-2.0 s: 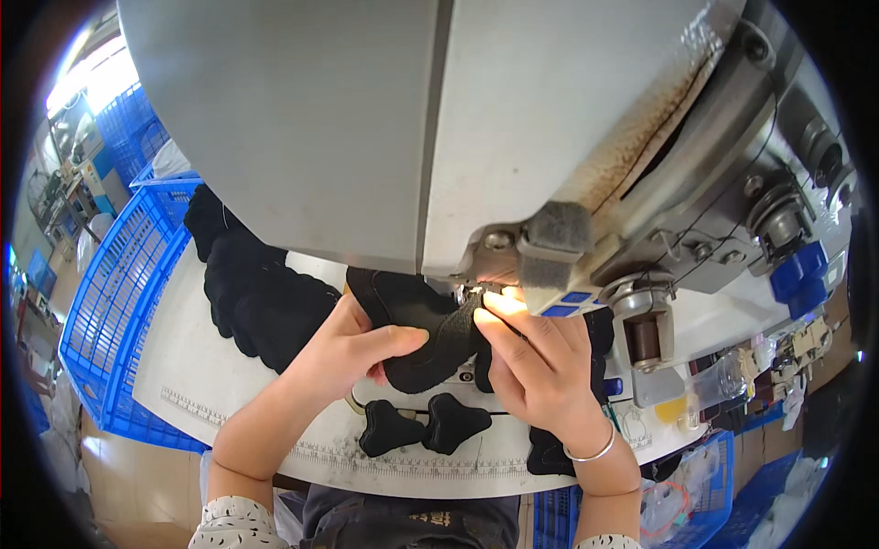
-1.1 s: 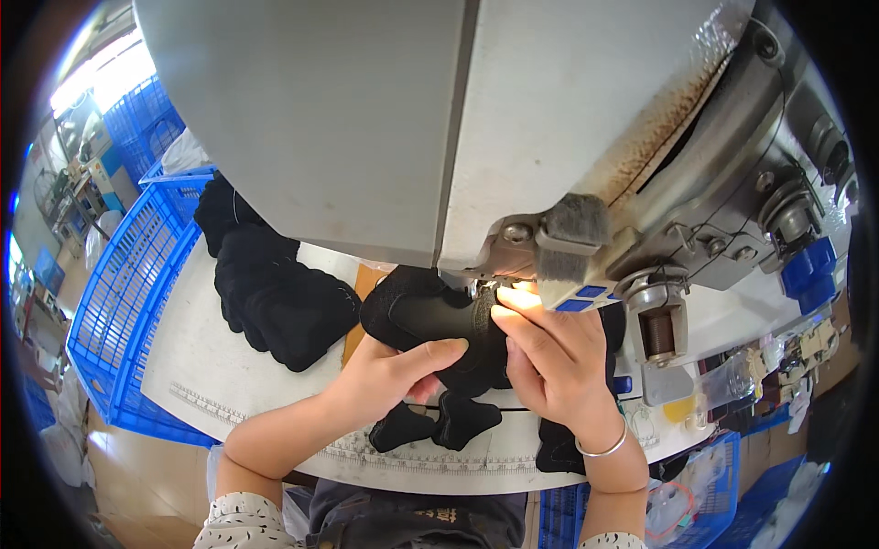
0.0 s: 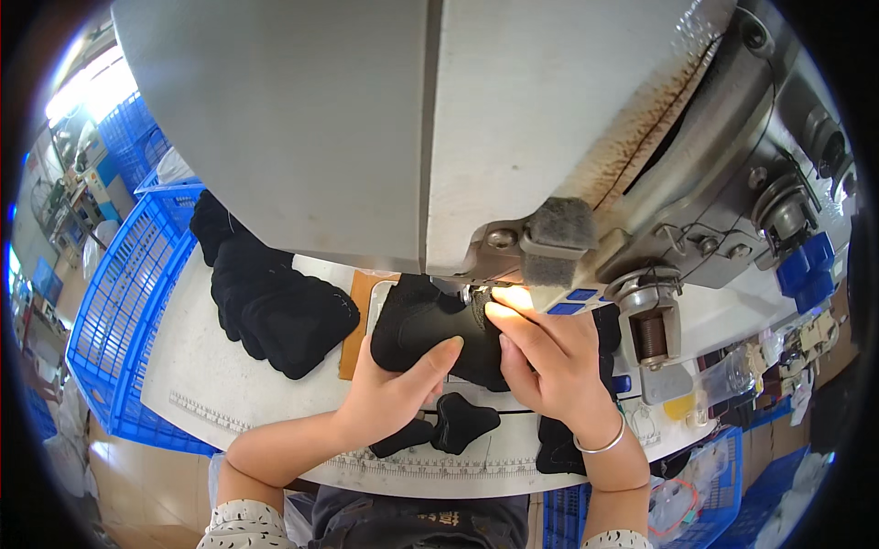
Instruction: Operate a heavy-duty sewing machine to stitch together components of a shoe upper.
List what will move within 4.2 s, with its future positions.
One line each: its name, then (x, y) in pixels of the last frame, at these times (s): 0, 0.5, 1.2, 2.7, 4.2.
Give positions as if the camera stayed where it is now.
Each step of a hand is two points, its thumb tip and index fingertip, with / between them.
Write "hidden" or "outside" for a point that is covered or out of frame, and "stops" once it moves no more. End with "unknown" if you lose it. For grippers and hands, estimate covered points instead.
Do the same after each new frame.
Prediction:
black shoe upper piece with stitched patch: (442, 329) (441, 328) (438, 319) (314, 328) (314, 328)
black mesh panel with white markings: hidden hidden hidden (488, 431) (538, 336)
small black three-lobed patch: (404, 436) (404, 436) (404, 436) (404, 436) (422, 443)
left hand: (456, 336)/(451, 355) (462, 339)/(454, 356) (444, 311)/(435, 334) (339, 370)/(324, 384) (350, 392)/(361, 405)
right hand: (516, 332)/(499, 309) (518, 331)/(501, 307) (516, 336)/(500, 310) outside (517, 360)/(537, 349)

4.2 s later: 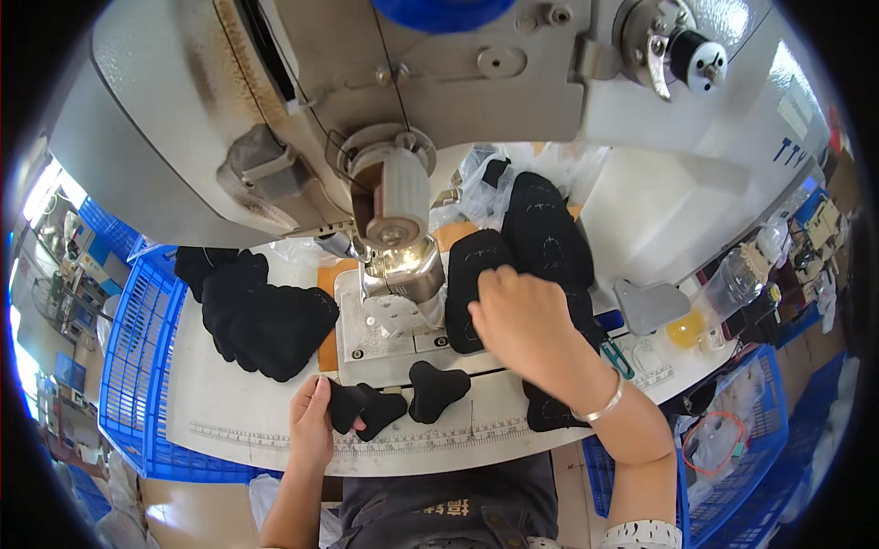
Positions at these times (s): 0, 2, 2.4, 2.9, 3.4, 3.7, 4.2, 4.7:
black mesh panel with white markings: (481, 285) (398, 413) (411, 435) (402, 428) (369, 419) (373, 420) stops
small black three-lobed patch: (346, 405) hidden (414, 465) (389, 465) (363, 469) (382, 454) (381, 462) (380, 468)
left hand: (327, 381)/(342, 393) (414, 444)/(399, 433) (404, 459)/(386, 454) (380, 423)/(404, 411) (361, 419)/(374, 391) (411, 465)/(411, 433) (409, 453)/(410, 428) (403, 456)/(407, 449)
right hand: (477, 316)/(494, 301) (434, 448)/(415, 407) (434, 466)/(448, 454) (449, 457)/(459, 450) (439, 457)/(450, 449) (440, 459)/(452, 450) (436, 464)/(449, 456) (433, 471)/(446, 465)

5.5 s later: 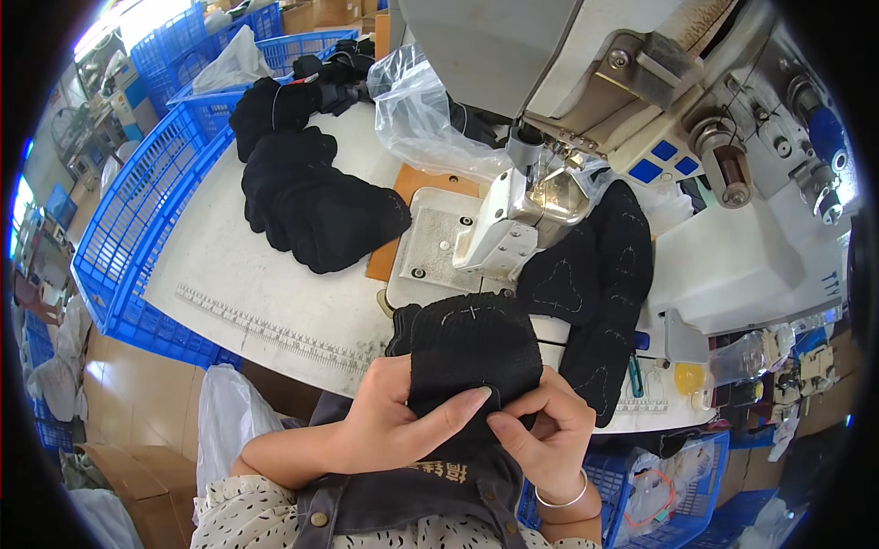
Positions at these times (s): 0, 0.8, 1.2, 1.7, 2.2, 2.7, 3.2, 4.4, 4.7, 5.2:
black mesh panel with white markings: (475, 364) (440, 344) (444, 342) (466, 321) (485, 235) (513, 227) (511, 221) (509, 221) (511, 219) (507, 213)
small black three-lobed patch: (475, 414) (453, 407) (456, 405) (472, 379) (475, 262) (505, 238) (504, 231) stops
left hand: (479, 398)/(485, 377) (436, 375)/(451, 355) (438, 370)/(458, 347) (460, 337)/(468, 333) (486, 207)/(496, 209) (503, 189)/(513, 174) (504, 189)/(516, 175) (501, 183)/(512, 171) (504, 184)/(517, 170) (506, 187)/(508, 183)
right hand: (486, 420)/(503, 415) (492, 425)/(506, 417) (491, 424)/(511, 414) (506, 398)/(509, 382) (533, 275)/(525, 292) (550, 256)/(546, 273) (549, 244)/(546, 264) (543, 253)/(543, 275) (544, 246)/(544, 273) (545, 243)/(544, 275)

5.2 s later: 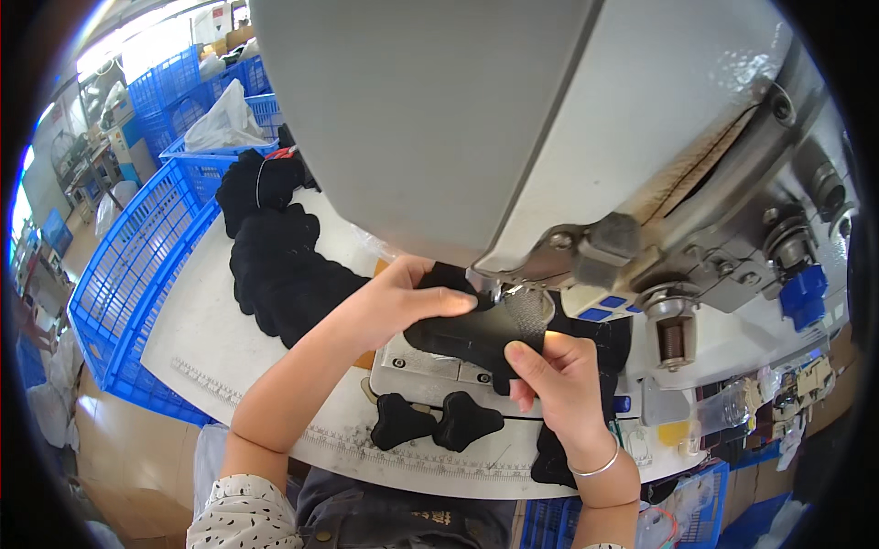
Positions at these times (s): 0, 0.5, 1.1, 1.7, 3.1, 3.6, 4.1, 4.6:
small black three-lobed patch: (470, 332) (475, 327) (474, 323) (469, 318) (472, 324) (471, 321) (472, 313) (470, 301)
left hand: (473, 292)/(477, 281) (467, 317)/(457, 317) (480, 338)/(481, 345) (477, 328)/(470, 333) (472, 305)/(468, 309) (467, 290)/(467, 296) (468, 283)/(468, 289) (465, 283)/(457, 298)
right hand: (510, 344)/(512, 371) (517, 340)/(510, 363) (512, 341)/(511, 370) (503, 344)/(504, 378) (511, 356)/(503, 333) (509, 346)/(497, 326) (517, 339)/(508, 319) (524, 335)/(512, 313)

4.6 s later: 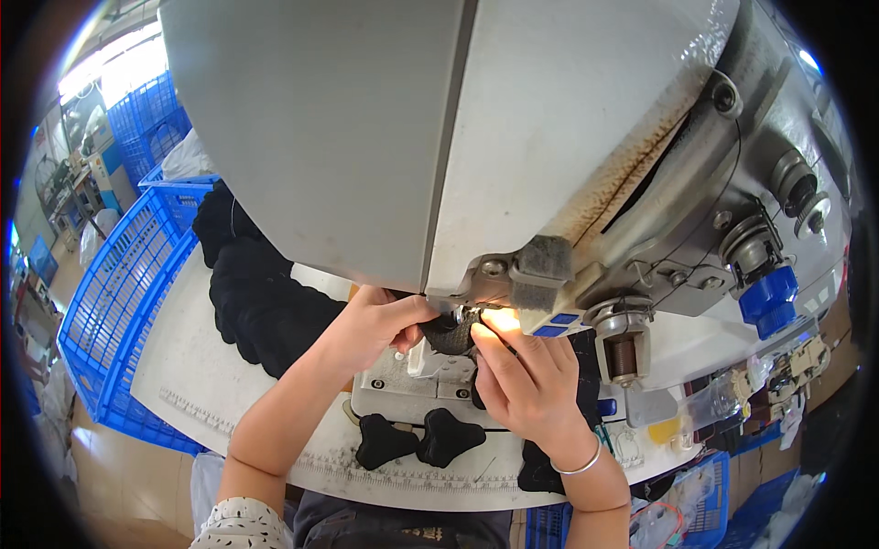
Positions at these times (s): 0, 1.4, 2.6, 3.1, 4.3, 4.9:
black mesh panel with white markings: (448, 321) (411, 316) (402, 332) (403, 348) (400, 345) (408, 351)
small black three-lobed patch: (439, 324) (411, 309) (418, 334) (426, 346) (437, 341) (436, 347)
left hand: (433, 306)/(427, 321) (435, 322)/(436, 347) (414, 345)/(423, 334) (440, 375)/(438, 349) (435, 392)/(454, 367) (451, 371)/(448, 376)
right hand: (495, 353)/(480, 333) (495, 353)/(484, 329) (492, 363)/(476, 337) (495, 364)/(481, 339) (497, 383)/(479, 373) (500, 382)/(485, 366)

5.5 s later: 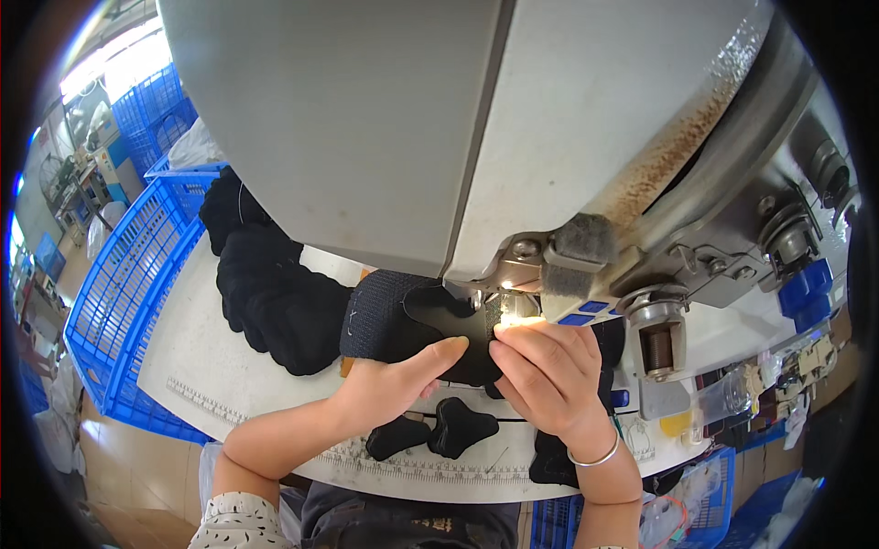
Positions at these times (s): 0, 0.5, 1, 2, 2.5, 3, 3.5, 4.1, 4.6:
black mesh panel with white markings: (416, 327) (416, 305) (420, 298) (409, 299) (399, 299) (414, 338) (422, 354) (434, 361) (440, 354)
small black three-lobed patch: (450, 320) (455, 310) (457, 304) (428, 297) (428, 298) (425, 307) (427, 320) (427, 329) (433, 328)
left hand: (458, 340)/(445, 360) (450, 305)/(448, 339) (447, 300)/(454, 320) (445, 310)/(460, 320) (380, 298)/(418, 304) (415, 332)/(424, 300) (427, 353)/(439, 316) (442, 358)/(449, 342) (455, 364)/(460, 333)
right hand: (508, 370)/(500, 348) (506, 353)/(495, 338) (506, 345)/(501, 331) (504, 344)/(495, 327) (505, 344)/(494, 327) (507, 344)/(499, 325) (514, 350)/(498, 329) (527, 352)/(507, 328) (526, 349)/(510, 330)

